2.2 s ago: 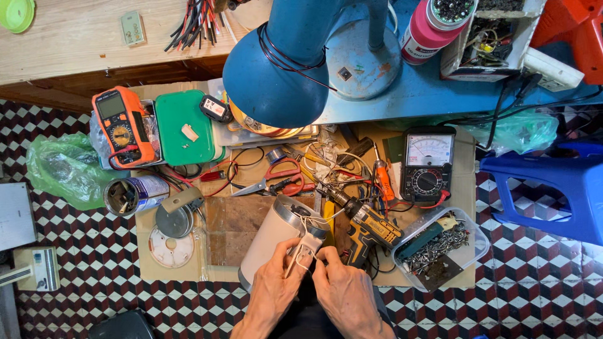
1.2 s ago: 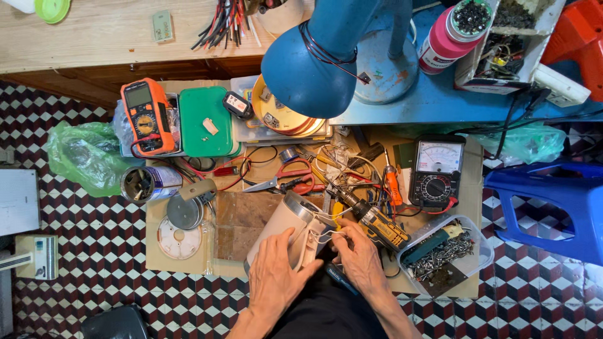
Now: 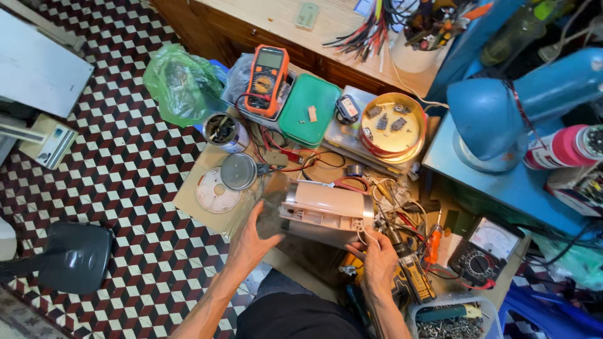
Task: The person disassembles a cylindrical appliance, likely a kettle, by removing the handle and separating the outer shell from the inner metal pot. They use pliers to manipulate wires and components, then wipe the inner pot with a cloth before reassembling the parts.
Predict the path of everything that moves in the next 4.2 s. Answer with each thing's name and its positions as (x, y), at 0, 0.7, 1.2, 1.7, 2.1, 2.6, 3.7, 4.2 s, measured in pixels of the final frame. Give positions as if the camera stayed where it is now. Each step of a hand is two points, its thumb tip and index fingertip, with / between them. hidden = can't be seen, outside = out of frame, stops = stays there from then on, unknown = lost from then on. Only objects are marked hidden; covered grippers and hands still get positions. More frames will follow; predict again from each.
pink plastic kettle shell: (328, 202) (339, 204) (354, 200) (343, 212) (342, 216) stops
steel inner kettle pot: (328, 212) (338, 213) (350, 211) (342, 218) stops
pink kettle handle with wires: (322, 219) (333, 218) (346, 210) (326, 235) (322, 240) (321, 247) (323, 245) (324, 243)
left hand: (283, 236)/(266, 196) (302, 216)/(306, 193) (313, 195)/(317, 170) (298, 185)/(307, 184) (298, 187)/(305, 190) (289, 201)/(298, 199) (296, 195)/(301, 199) (298, 195)/(302, 193)
right hand: (369, 226)/(364, 229) (383, 232)/(381, 230) (386, 240)/(380, 238) (369, 262)/(363, 263) (367, 265)/(362, 266) (365, 266)/(362, 263) (367, 263)/(362, 264) (366, 267)/(367, 265)

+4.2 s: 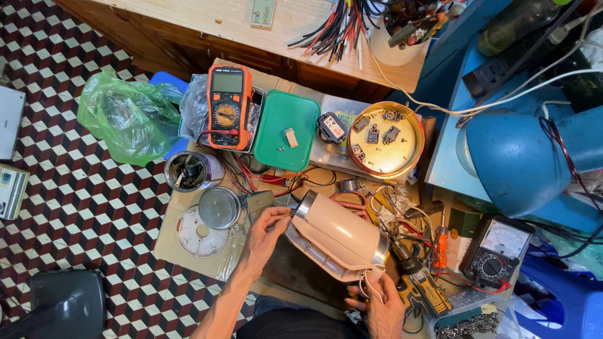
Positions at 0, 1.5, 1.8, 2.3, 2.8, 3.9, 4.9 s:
pink plastic kettle shell: (341, 229) (333, 235) (334, 238) (333, 234) (341, 234) (325, 242) (329, 263)
steel inner kettle pot: (339, 234) (331, 241) (332, 244) (331, 236) (340, 236) (328, 246) (328, 263)
pink kettle handle with wires: (323, 256) (311, 266) (309, 271) (323, 289) (343, 286) (349, 261) (343, 222)
left hand: (286, 220)/(290, 214) (300, 225)/(293, 231) (302, 230)/(294, 232) (290, 210)/(295, 212) (296, 237)/(294, 213) (292, 237)/(292, 212) (311, 256)/(296, 209)
right hand: (372, 277)/(371, 270) (361, 283)/(358, 274) (357, 285)/(358, 276) (359, 274)/(359, 266) (385, 254)/(383, 251) (383, 229)/(380, 235) (386, 243)/(377, 250)

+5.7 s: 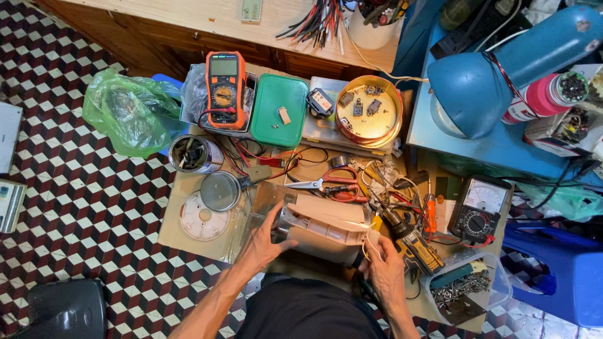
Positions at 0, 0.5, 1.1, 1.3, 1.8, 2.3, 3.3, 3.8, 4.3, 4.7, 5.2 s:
pink plastic kettle shell: (325, 218) (325, 227) (323, 242) (327, 247) (330, 243) (319, 245) (316, 229) (324, 227) (318, 209) (309, 234) (313, 182)
steel inner kettle pot: (324, 228) (325, 236) (326, 252) (331, 255) (337, 254) (325, 256) (320, 241) (327, 240) (299, 218) (309, 223) (300, 222)
pink kettle handle with wires: (325, 229) (322, 258) (315, 286) (313, 285) (317, 280) (314, 290) (313, 278) (321, 276) (341, 267) stops
left hand: (298, 245)/(280, 200) (290, 260)/(289, 211) (291, 234)/(303, 215) (357, 230)/(354, 212) (363, 245)/(353, 215) (287, 226)/(289, 222) (279, 215)/(286, 201) (289, 224)/(299, 228) (319, 201)/(308, 209) (309, 231)/(307, 215) (285, 222)/(276, 196)
right hand: (368, 241)/(365, 239) (366, 262)/(362, 255) (361, 276)/(357, 275) (361, 277)/(358, 275) (364, 275)/(358, 270) (363, 283)/(359, 276) (357, 270)/(358, 262) (370, 266)/(371, 253) (393, 243)/(414, 228) (340, 235)/(345, 218) (340, 221)/(343, 198)

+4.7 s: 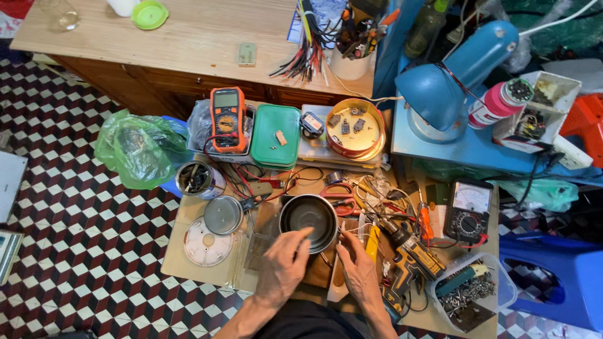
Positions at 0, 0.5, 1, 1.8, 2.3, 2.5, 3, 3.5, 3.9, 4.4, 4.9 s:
pink plastic kettle shell: (309, 247) (305, 198) (302, 213) (304, 206) (279, 234) (271, 238) (304, 270) (309, 223) (428, 261) (401, 243) (391, 230)
steel inner kettle pot: (308, 224) (303, 227) (311, 252) (306, 235) (290, 233) stops
left hand: (309, 240)/(306, 225) (285, 239)/(275, 214) (288, 253)/(287, 225) (283, 210)/(285, 196) (267, 226)/(261, 230) (258, 226)/(254, 232) (265, 218)/(257, 225) (290, 175)/(272, 180) (412, 232)/(411, 199) (358, 242)/(364, 211) (351, 250)/(353, 214)
right hand: (339, 247)/(343, 231) (338, 233)/(338, 211) (340, 231)/(333, 218) (335, 228)/(326, 209) (344, 237)/(341, 215) (338, 237)/(335, 216) (324, 218)/(327, 225) (381, 231)/(370, 195) (495, 249)/(458, 228) (447, 240)/(435, 230) (431, 242)/(413, 240)

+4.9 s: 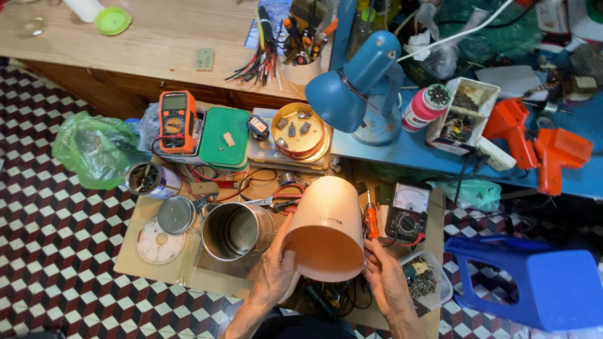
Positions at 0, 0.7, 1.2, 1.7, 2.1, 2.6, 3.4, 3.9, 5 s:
pink plastic kettle shell: (326, 229) (134, 262) (118, 254) (137, 242) (177, 219) stops
steel inner kettle pot: (236, 231) (236, 231) (236, 231) (236, 231) (236, 231) (236, 231) (236, 231) (236, 231) (244, 243)
crumpled white cloth: (324, 186) (324, 186) (324, 186) (324, 186) (324, 186) (327, 188) (357, 207) (296, 237) (227, 247)
left hand: (288, 248)/(292, 213) (131, 308)/(138, 297) (120, 295)/(121, 279) (157, 262)/(142, 254) (192, 262)/(163, 250) (228, 299)/(213, 287) (328, 215)/(327, 205) (292, 257)/(271, 220) (210, 256)/(225, 257)
right hand: (375, 241)/(361, 240) (334, 217)/(331, 220) (309, 238)/(308, 240) (317, 265)/(318, 264) (328, 206)/(332, 202) (327, 188)/(331, 188) (379, 212)/(378, 216) (310, 240)/(309, 233) (219, 283)/(228, 263)

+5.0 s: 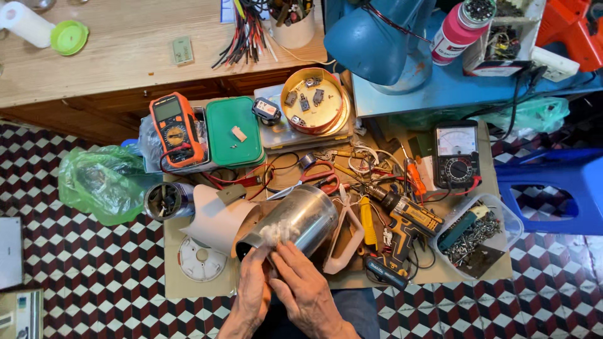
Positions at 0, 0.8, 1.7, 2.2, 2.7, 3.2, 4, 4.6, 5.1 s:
steel inner kettle pot: (292, 224) (285, 245) (283, 243) (281, 239) (282, 239) (280, 226) (290, 225) (294, 236) (285, 246)
crumpled white cloth: (279, 233) (304, 210) (279, 228) (328, 209) (308, 225) (282, 240) (284, 230) (273, 235) (288, 221)
left hand: (262, 247)/(276, 243) (263, 264)/(275, 256) (249, 262)/(257, 253) (245, 256)/(251, 254) (247, 252)/(257, 249) (245, 232)/(251, 230) (262, 228)/(272, 230) (283, 270)/(287, 257) (293, 289)/(295, 285)
right hand: (285, 271)/(285, 248) (298, 238)/(297, 217) (295, 249)/(303, 225) (327, 233)/(329, 219) (305, 245)/(305, 234) (291, 249)/(288, 238) (289, 250)/(291, 236) (304, 252)/(294, 235) (303, 252)/(293, 229)

